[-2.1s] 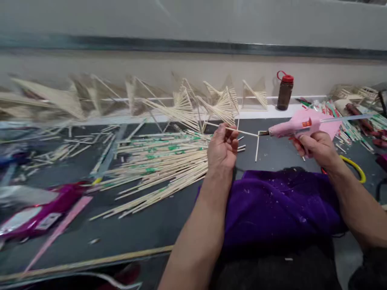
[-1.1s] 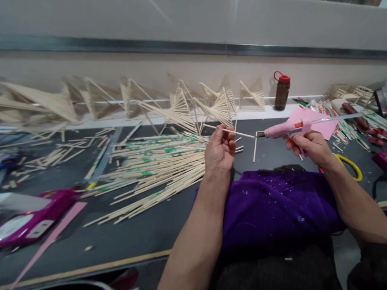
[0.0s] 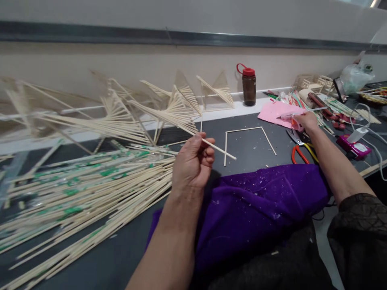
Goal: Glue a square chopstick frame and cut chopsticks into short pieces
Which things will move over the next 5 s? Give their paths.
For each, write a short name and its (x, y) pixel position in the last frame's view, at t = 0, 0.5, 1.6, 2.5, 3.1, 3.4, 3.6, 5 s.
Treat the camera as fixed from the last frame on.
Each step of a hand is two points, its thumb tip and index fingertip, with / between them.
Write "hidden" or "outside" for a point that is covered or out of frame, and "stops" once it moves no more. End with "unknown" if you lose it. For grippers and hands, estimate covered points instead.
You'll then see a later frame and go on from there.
single wooden chopstick: (213, 146) (220, 148) (259, 149) (258, 156) (260, 157) stops
left hand: (200, 135)/(204, 136) (209, 132)/(211, 137) (257, 153)/(260, 152) (256, 157)/(255, 155) (257, 158)/(256, 159) (257, 158)/(257, 158) stops
right hand: (292, 118)/(295, 120) (262, 146)/(259, 148) (276, 133)/(273, 135) (276, 148)/(272, 149) (278, 153)/(273, 153) (277, 154)/(273, 153) (277, 154)/(273, 153) (275, 154)/(274, 156)

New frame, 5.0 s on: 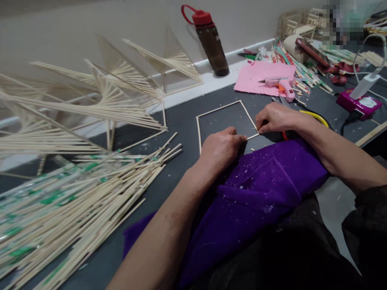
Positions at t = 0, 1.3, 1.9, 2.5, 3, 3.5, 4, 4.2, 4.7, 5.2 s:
single wooden chopstick: (247, 139) (229, 146) (220, 151) (221, 151) (222, 150) (222, 151) (223, 151) (223, 150) (234, 144) (234, 144)
left hand: (239, 142)/(245, 141) (190, 155)/(197, 152) (199, 162)/(202, 159) (202, 161)/(204, 159) (202, 161)/(203, 159) (202, 161)/(205, 159) (201, 160)/(205, 160) (201, 159)/(204, 160) (198, 162)/(200, 162) (204, 159)/(208, 155)
right hand: (262, 132)/(260, 135) (242, 126)/(243, 129) (226, 147)/(227, 149) (227, 145)/(227, 151) (227, 145)/(228, 151) (228, 145)/(227, 151) (228, 145)/(227, 151) (227, 145)/(226, 150) (266, 133)/(262, 131) (262, 132)/(259, 133)

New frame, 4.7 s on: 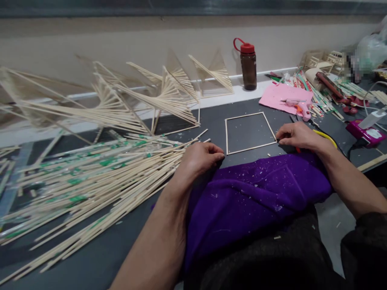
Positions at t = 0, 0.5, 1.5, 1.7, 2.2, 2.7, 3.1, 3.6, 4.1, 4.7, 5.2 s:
left hand: (223, 156)/(223, 158) (228, 155)/(230, 153) (228, 154)/(230, 154) (227, 153)/(230, 154) (227, 154)/(231, 154) (227, 153)/(232, 154) (227, 153)/(232, 154) (229, 153)/(231, 155) (224, 158)/(228, 153) (222, 150)/(225, 149) (222, 147)/(225, 149)
right hand: (281, 143)/(278, 141) (277, 142)/(274, 143) (277, 142)/(274, 144) (277, 142)/(274, 145) (277, 142)/(274, 146) (276, 141)/(275, 145) (277, 142)/(274, 145) (276, 142)/(274, 146) (276, 143)/(273, 145) (276, 137)/(274, 139) (307, 107)/(312, 109)

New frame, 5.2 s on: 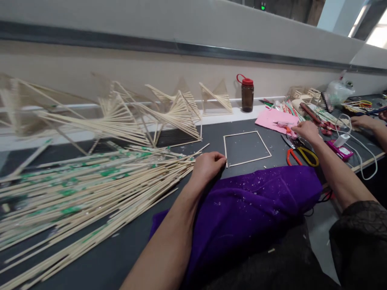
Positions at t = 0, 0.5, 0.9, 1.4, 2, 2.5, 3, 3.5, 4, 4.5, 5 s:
pink hot glue gun: (288, 126) (294, 111) (253, 143) (246, 152) (246, 153) (246, 153) (246, 152) (246, 153) (246, 153) (262, 130) (290, 123)
right hand: (294, 128)/(298, 129) (297, 121)/(296, 122) (259, 151)/(259, 150) (252, 162)/(254, 160) (252, 162)/(255, 162) (251, 162)/(254, 161) (252, 162)/(256, 162) (252, 163)/(256, 162) (251, 163)/(257, 164) (266, 139)/(271, 138) (289, 123)/(290, 127)

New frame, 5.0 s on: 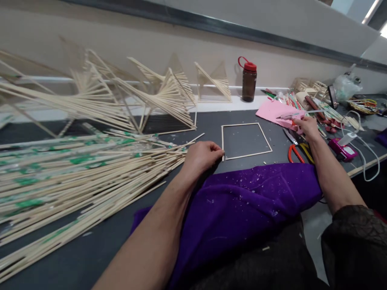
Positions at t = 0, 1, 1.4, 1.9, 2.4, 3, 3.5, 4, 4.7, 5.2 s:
single wooden chopstick: (249, 155) (239, 159) (239, 159) (238, 158) (238, 159) (238, 158) (238, 159) (249, 156) stops
left hand: (223, 154)/(221, 156) (221, 162)/(221, 161) (221, 163)/(221, 162) (223, 163)/(222, 162) (222, 162)/(222, 162) (222, 163)/(222, 163) (222, 162)/(222, 163) (224, 162)/(222, 163) stops
right hand: (293, 118)/(293, 123) (244, 156)/(243, 159) (244, 156)/(243, 160) (244, 155)/(243, 161) (243, 156)/(244, 160) (243, 156)/(244, 161) (243, 156)/(243, 161) (275, 151)/(272, 149) (271, 152)/(269, 153) (272, 151)/(269, 154)

